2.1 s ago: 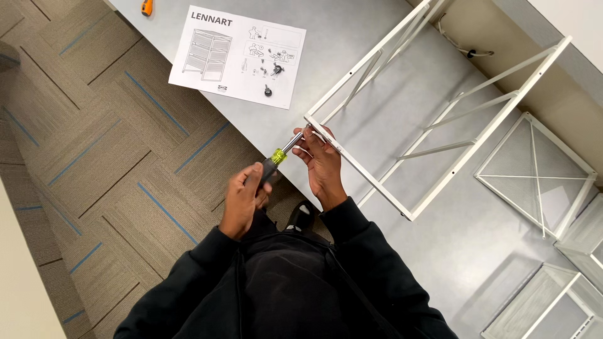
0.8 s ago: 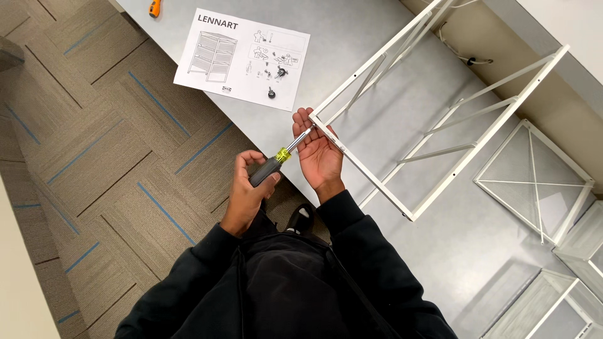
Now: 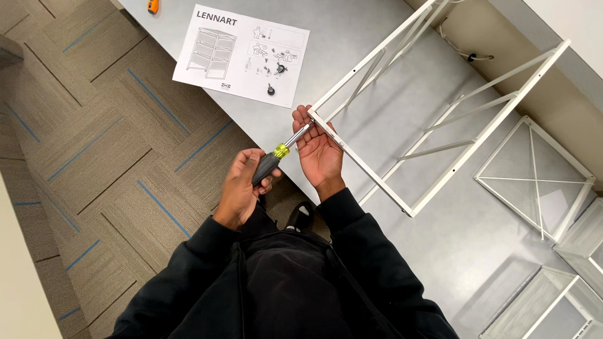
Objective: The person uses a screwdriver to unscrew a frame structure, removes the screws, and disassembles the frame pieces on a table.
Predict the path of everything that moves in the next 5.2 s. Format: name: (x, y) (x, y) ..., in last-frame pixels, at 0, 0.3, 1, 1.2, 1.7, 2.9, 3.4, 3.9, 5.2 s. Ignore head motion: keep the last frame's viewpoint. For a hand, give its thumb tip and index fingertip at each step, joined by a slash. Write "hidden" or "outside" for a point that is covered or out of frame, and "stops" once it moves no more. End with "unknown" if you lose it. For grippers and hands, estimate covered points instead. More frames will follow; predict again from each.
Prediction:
left hand: (257, 155)/(262, 153) (260, 155)/(261, 153) (276, 170)/(259, 148) (274, 164)/(261, 148) (277, 168)/(263, 149) (279, 169)/(262, 148) (274, 164)/(263, 148) (275, 165)/(262, 146) (270, 160)/(271, 159)

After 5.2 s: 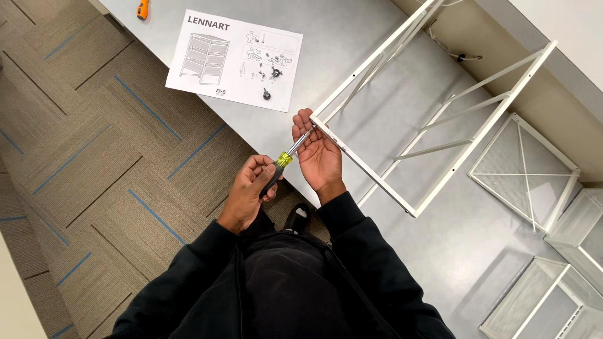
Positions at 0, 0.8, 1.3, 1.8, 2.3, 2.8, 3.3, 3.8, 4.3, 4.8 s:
screwdriver with black and yellow-green handle: (284, 160) (281, 162) (278, 164) (259, 173) (238, 181) (259, 192) (294, 196) (310, 196) (310, 198) (310, 206)
small metal screw: (314, 126) (311, 132) (310, 138) (297, 155) (290, 119) (283, 88) stops
left hand: (272, 165)/(273, 164) (270, 167)/(269, 165) (266, 169)/(265, 166) (249, 177)/(247, 176) (229, 186)/(228, 186) (251, 197)/(248, 196) (286, 205)/(284, 200) (303, 213)/(300, 200) (299, 215)/(299, 200) (296, 219)/(298, 205)
right hand: (324, 126)/(308, 111) (317, 128)/(313, 113) (317, 130)/(319, 117) (301, 145)/(297, 137) (291, 112)/(290, 111) (288, 179)/(286, 173) (302, 197)/(294, 185) (310, 198)/(303, 189) (308, 198)/(302, 192) (308, 204)/(304, 199)

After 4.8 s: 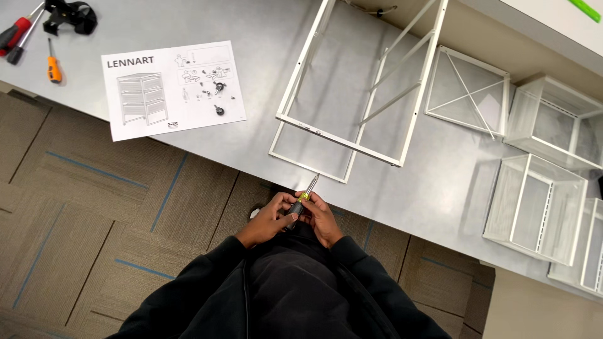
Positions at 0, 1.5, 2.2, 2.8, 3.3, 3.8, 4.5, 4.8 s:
screwdriver with black and yellow-green handle: (303, 198) (362, 204) (362, 201) (361, 202) (360, 201) (357, 199) (355, 198) (353, 196)
left hand: (297, 215)/(293, 202) (364, 227)/(353, 206) (361, 217)/(357, 204) (371, 223)/(353, 201) (357, 211)/(351, 205) (359, 205)/(352, 212) (343, 204)/(357, 215) (342, 203)/(348, 218)
right hand: (301, 198)/(295, 194) (373, 184)/(357, 190) (375, 176)/(361, 178) (374, 175)/(361, 176) (392, 156)/(365, 151) (379, 143)/(350, 149) stops

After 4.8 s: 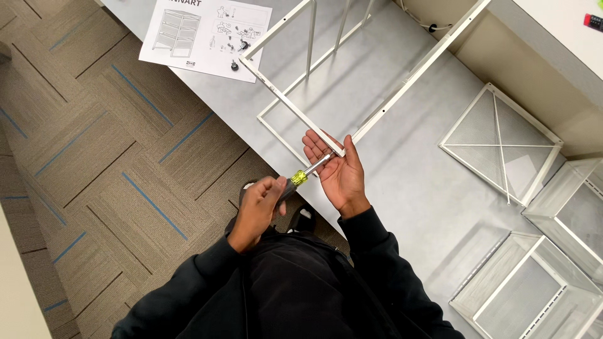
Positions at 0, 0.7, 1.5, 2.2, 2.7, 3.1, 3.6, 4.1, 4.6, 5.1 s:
left hand: (283, 179)/(286, 198) (300, 195)/(282, 184) (294, 190)/(283, 178) (293, 191)/(277, 179) (276, 179)/(277, 189) (270, 179)/(276, 178) (285, 187)/(272, 177) (291, 193)/(270, 172) (288, 186)/(276, 172) (280, 182)/(277, 179)

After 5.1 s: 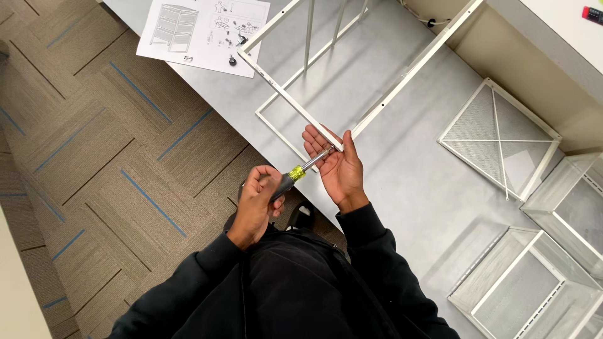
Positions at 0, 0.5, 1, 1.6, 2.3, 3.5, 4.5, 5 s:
screwdriver with black and yellow-green handle: (297, 173) (297, 174) (299, 177) (298, 176) (298, 178) (287, 179) (222, 172) (207, 181)
small metal screw: (333, 150) (332, 149) (331, 150) (331, 149) (331, 150) (329, 165) (285, 132) (270, 74)
left hand: (279, 177)/(276, 174) (284, 179)/(278, 174) (294, 187)/(282, 178) (281, 178)/(283, 181) (294, 187)/(288, 179) (278, 185)/(278, 179) (214, 182)/(213, 177) (201, 191)/(201, 187)
right hand: (350, 130)/(319, 125) (349, 131)/(318, 125) (350, 132)/(318, 125) (350, 131)/(319, 126) (350, 132)/(318, 126) (354, 148)/(315, 140) (290, 118)/(278, 122) (290, 61)/(289, 76)

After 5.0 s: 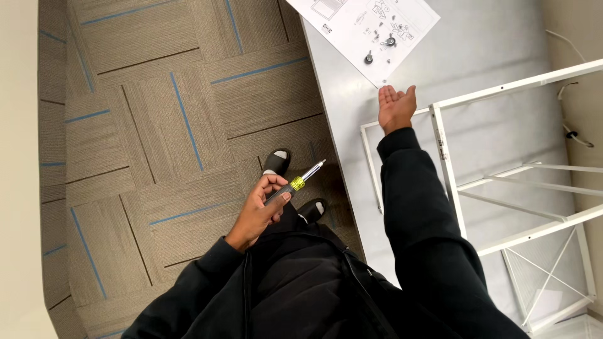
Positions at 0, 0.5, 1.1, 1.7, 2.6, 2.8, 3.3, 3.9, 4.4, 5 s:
screwdriver with black and yellow-green handle: (297, 184) (335, 192) (409, 252) (449, 242) (447, 231) (446, 227) (448, 229) (449, 232) (450, 236) (451, 239)
white metal drawer frame: (509, 165) (509, 165) (509, 165) (520, 166) (524, 161) (521, 160) (525, 161) stops
left hand: (289, 193)/(286, 184) (322, 200)/(321, 187) (397, 240)/(398, 227) (439, 200)/(448, 214) (437, 187)/(446, 204) (434, 184)/(442, 202) (437, 181)/(443, 200) (444, 185)/(453, 202) (441, 193)/(447, 206) (434, 191)/(436, 201)
right hand: (416, 85)/(399, 92) (348, 182)/(330, 169) (430, 247)/(413, 244) (471, 232)/(461, 216) (476, 221)/(454, 211) (475, 217)/(451, 208) (483, 220)/(453, 212) (484, 226)/(454, 215) (483, 230)/(456, 220) (488, 233)/(457, 224)

